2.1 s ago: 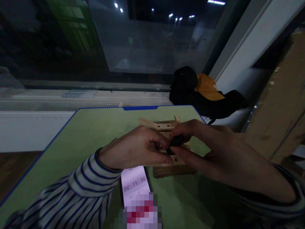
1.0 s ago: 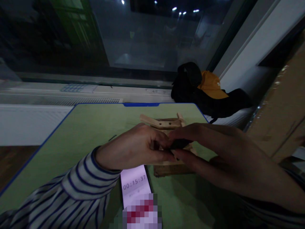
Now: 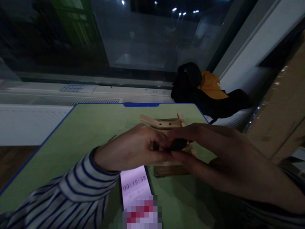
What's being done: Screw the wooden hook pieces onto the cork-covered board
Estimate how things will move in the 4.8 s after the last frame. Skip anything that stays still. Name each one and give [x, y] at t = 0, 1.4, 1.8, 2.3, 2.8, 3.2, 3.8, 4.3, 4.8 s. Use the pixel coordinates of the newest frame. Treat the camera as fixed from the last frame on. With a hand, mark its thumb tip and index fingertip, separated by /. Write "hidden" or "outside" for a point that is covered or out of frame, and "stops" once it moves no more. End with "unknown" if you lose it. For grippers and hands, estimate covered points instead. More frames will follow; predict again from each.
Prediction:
left hand: [176, 159]/[172, 161] [173, 157]/[172, 158] stops

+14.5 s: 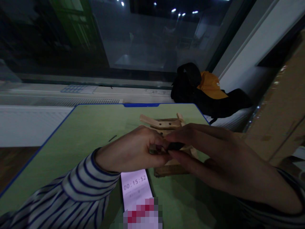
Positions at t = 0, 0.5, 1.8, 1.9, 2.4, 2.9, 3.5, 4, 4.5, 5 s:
left hand: [170, 157]/[174, 158] [169, 157]/[174, 160] [173, 159]/[173, 161] [177, 159]/[173, 161] [173, 159]/[173, 161] [174, 159]/[173, 161] [172, 160]/[174, 161] [174, 160]/[176, 165] [173, 160]/[173, 164] [177, 159]/[174, 160]
right hand: [177, 157]/[165, 140] [177, 155]/[165, 141] [173, 155]/[166, 141] [175, 158]/[166, 140] [176, 159]/[167, 141] [175, 158]/[166, 142] [176, 160]/[168, 146] [177, 158]/[170, 146] [179, 160]/[168, 144] [180, 163]/[164, 142]

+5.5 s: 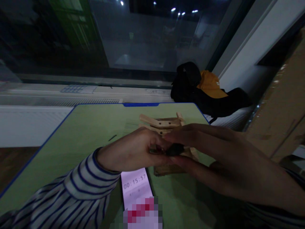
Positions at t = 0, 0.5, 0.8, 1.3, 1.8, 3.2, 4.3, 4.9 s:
left hand: [179, 161]/[176, 160] [177, 161]/[177, 159] [179, 161]/[176, 159] [179, 161]/[177, 163] [179, 162]/[175, 160] [177, 159]/[172, 161] [177, 158]/[174, 159] [174, 158]/[172, 159]
right hand: [177, 161]/[163, 139] [176, 159]/[172, 146] [182, 164]/[166, 144] [180, 164]/[166, 144] [178, 163]/[169, 147] [178, 161]/[163, 140] [179, 159]/[162, 137] [178, 158]/[161, 137]

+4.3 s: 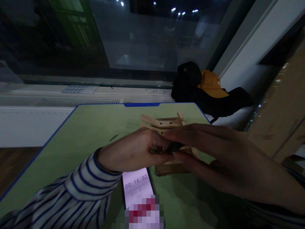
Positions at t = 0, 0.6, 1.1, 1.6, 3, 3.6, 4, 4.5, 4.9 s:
left hand: [179, 158]/[175, 159] [175, 157]/[174, 159] [178, 159]/[178, 158] [170, 157]/[173, 162] [165, 154]/[164, 161] [164, 156]/[162, 160] [174, 156]/[174, 153] [175, 157]/[176, 160] [175, 157]/[174, 158]
right hand: [181, 159]/[164, 137] [179, 157]/[163, 137] [178, 158]/[166, 140] [177, 157]/[166, 141] [180, 156]/[170, 144] [180, 157]/[169, 144] [180, 156]/[166, 140] [180, 158]/[164, 136] [181, 158]/[167, 142]

